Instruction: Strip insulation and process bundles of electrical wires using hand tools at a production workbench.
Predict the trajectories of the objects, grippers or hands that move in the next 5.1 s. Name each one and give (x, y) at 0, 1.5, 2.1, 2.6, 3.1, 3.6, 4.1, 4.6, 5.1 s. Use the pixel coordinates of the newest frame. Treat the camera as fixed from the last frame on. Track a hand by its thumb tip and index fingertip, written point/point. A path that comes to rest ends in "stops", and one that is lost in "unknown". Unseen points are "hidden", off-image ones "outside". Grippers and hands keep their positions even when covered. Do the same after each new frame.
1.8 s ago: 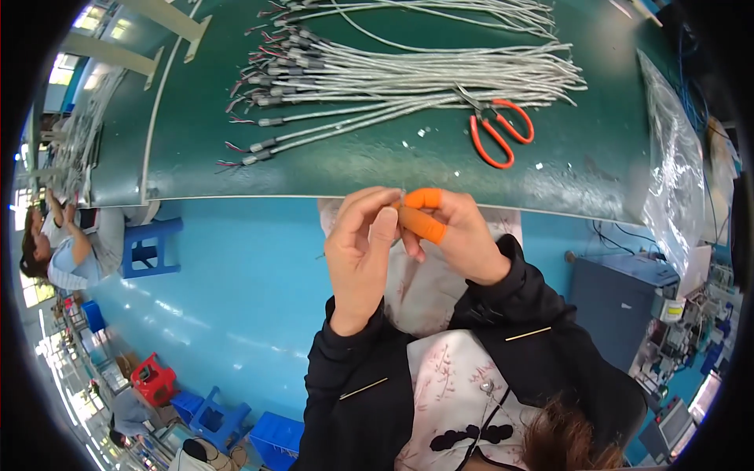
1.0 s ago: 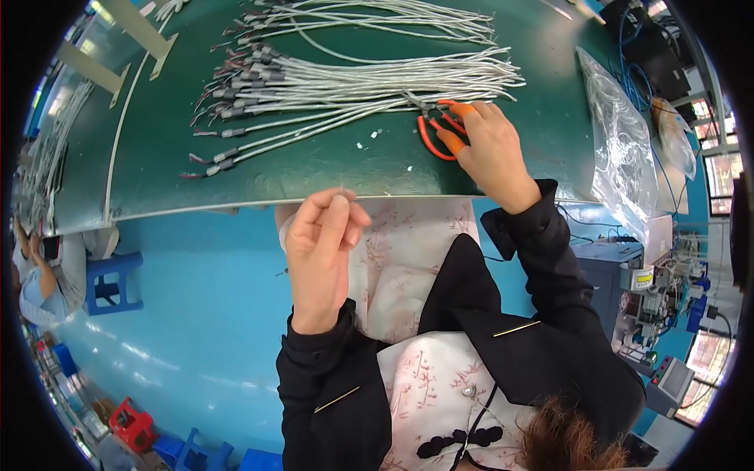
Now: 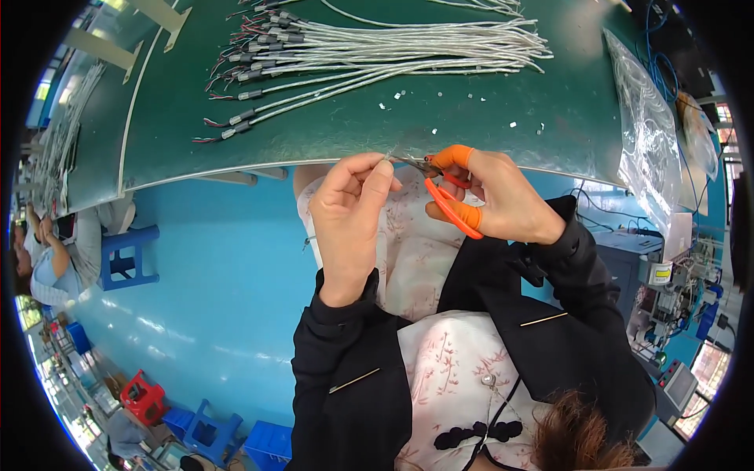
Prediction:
orange-handled scissors: (443, 185) (465, 159) (459, 159) stops
single grey cable: (388, 159) hidden (415, 145) stops
right hand: (437, 213)/(438, 168) (464, 178)/(460, 149) (456, 176)/(455, 147) stops

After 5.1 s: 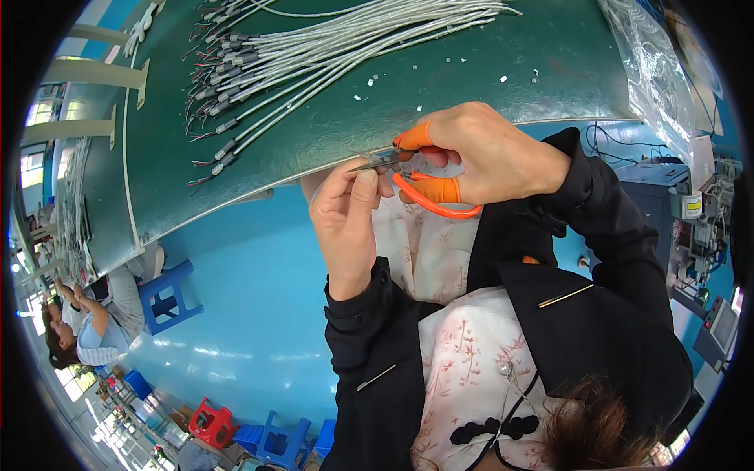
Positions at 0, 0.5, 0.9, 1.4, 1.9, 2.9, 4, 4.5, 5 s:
single grey cable: (369, 167) (367, 169) (358, 177) (347, 189) (349, 182) (355, 177) stops
left hand: (367, 171)/(375, 155) (364, 174)/(371, 158) (355, 183)/(358, 168) (345, 195)/(350, 180) (348, 188)/(353, 173) (353, 180)/(364, 169) (360, 182)/(366, 166) (358, 180)/(366, 163) (354, 178)/(377, 177)

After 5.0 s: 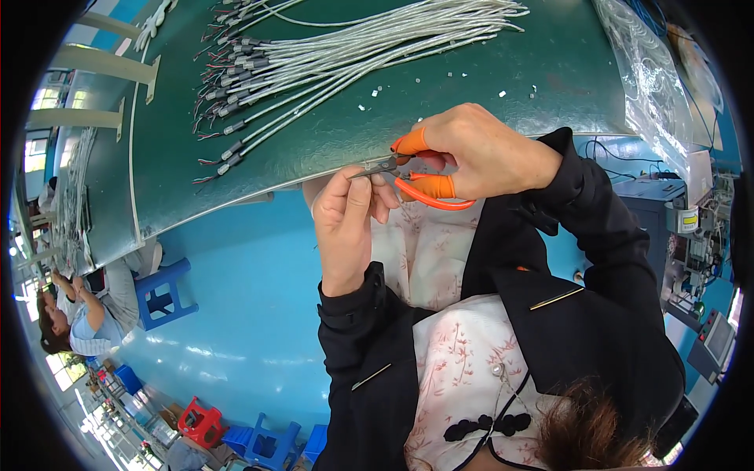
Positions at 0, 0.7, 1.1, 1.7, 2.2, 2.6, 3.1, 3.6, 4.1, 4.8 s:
orange-handled scissors: (416, 167) (463, 79) stops
single grey cable: (363, 174) (360, 189) (390, 206) (333, 229) (287, 249) (315, 237) (346, 235) (326, 243) (320, 243) (327, 256)
left hand: (360, 178)/(380, 178) (355, 196)/(362, 188) (380, 210)/(379, 204) (319, 273)/(321, 270) (292, 257)/(289, 246) (304, 240)/(301, 219) (307, 224)/(303, 214) (293, 230)/(290, 222) (280, 233)/(281, 227) (265, 251)/(268, 236)
right hand: (423, 181)/(408, 152) (453, 89)/(451, 56) (410, 208)/(402, 196) (443, 273)/(452, 260) (333, 227)/(319, 210) (327, 246)/(314, 247) (351, 240)/(346, 238) (325, 253)/(323, 237) (320, 247)/(326, 233) (317, 262)/(326, 244)

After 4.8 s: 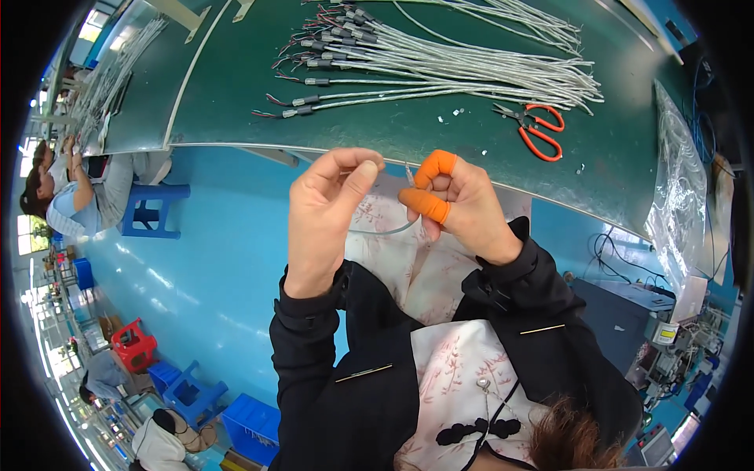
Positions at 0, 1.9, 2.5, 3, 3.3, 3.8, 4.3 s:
orange-handled scissors: (534, 125) (534, 125) (534, 125) (534, 125) (534, 125) (522, 116) (506, 185)
single grey cable: (415, 198) (400, 191) (409, 183) (427, 162) (380, 161) (378, 157) (416, 163)
left hand: (368, 164)/(373, 154) (384, 167)/(385, 164) (386, 151)/(386, 148) (420, 166)/(419, 156) (383, 170)/(385, 156) (376, 166)/(382, 151) (411, 170)/(415, 156)
right hand: (403, 199)/(418, 188) (394, 198)/(405, 193) (396, 186)/(419, 177) (424, 178)/(435, 160) (535, 134)/(539, 115) (530, 128)/(525, 109) (504, 181)/(493, 161)

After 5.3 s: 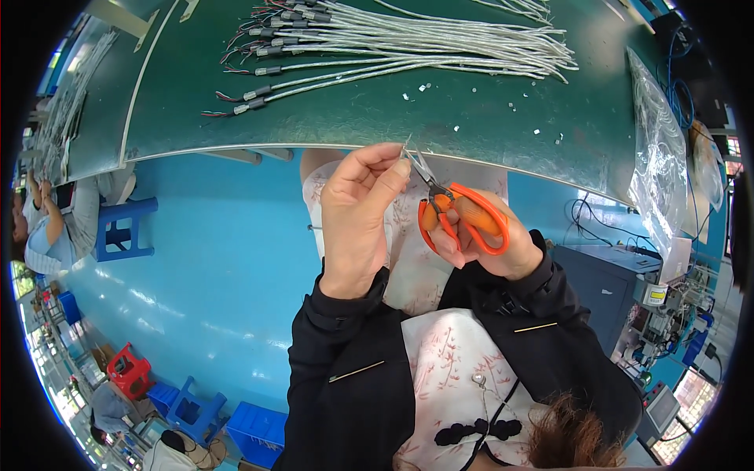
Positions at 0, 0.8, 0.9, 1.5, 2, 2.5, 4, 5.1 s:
orange-handled scissors: hidden (446, 210) (447, 203) (448, 210) (461, 197) (447, 205) (454, 201) (462, 179)
single grey cable: (402, 157) (402, 159) (402, 160) (400, 163) (391, 163) (395, 158) (397, 154) (414, 166)
left hand: (402, 170)/(397, 147) (406, 172)/(398, 151) (405, 171)/(398, 152) (397, 177)/(394, 157) (389, 174)/(389, 155) (392, 167)/(392, 148) (394, 163)/(398, 147) (409, 176)/(411, 158)

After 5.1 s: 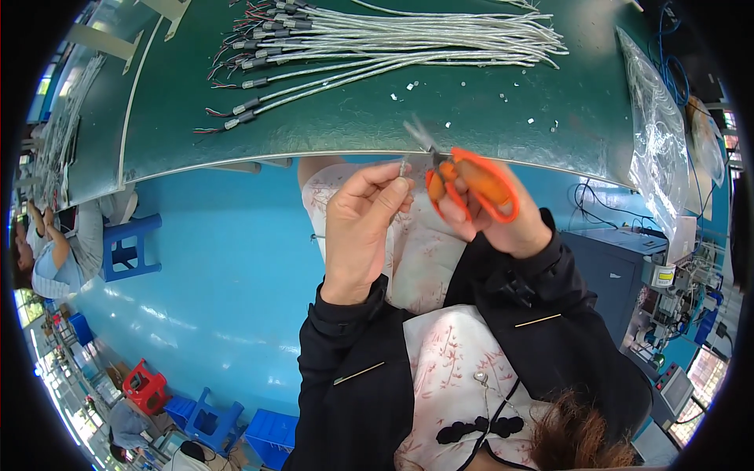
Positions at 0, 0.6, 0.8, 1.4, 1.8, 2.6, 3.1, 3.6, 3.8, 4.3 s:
orange-handled scissors: (457, 177) (506, 68) (514, 85) stops
single grey cable: (402, 173) (380, 132) (357, 109) (217, 293) (216, 315) (219, 328) (220, 334) (224, 342) stops
left hand: (397, 184)/(398, 166) (379, 145)/(380, 129) (352, 120)/(353, 104) (185, 295)/(186, 277) (193, 321)/(193, 309) (195, 332)/(205, 328) (193, 337)/(204, 331) (201, 339)/(206, 332) (200, 342)/(203, 335) (205, 343)/(207, 334)
right hand: (468, 156)/(446, 194) (510, 67)/(516, 47) (405, 136)/(390, 112) (227, 295)/(225, 293) (225, 316)/(221, 309) (227, 326)/(221, 322) (225, 329)/(226, 331) (225, 338)/(227, 341) (223, 340)/(225, 347) (217, 338)/(221, 343)

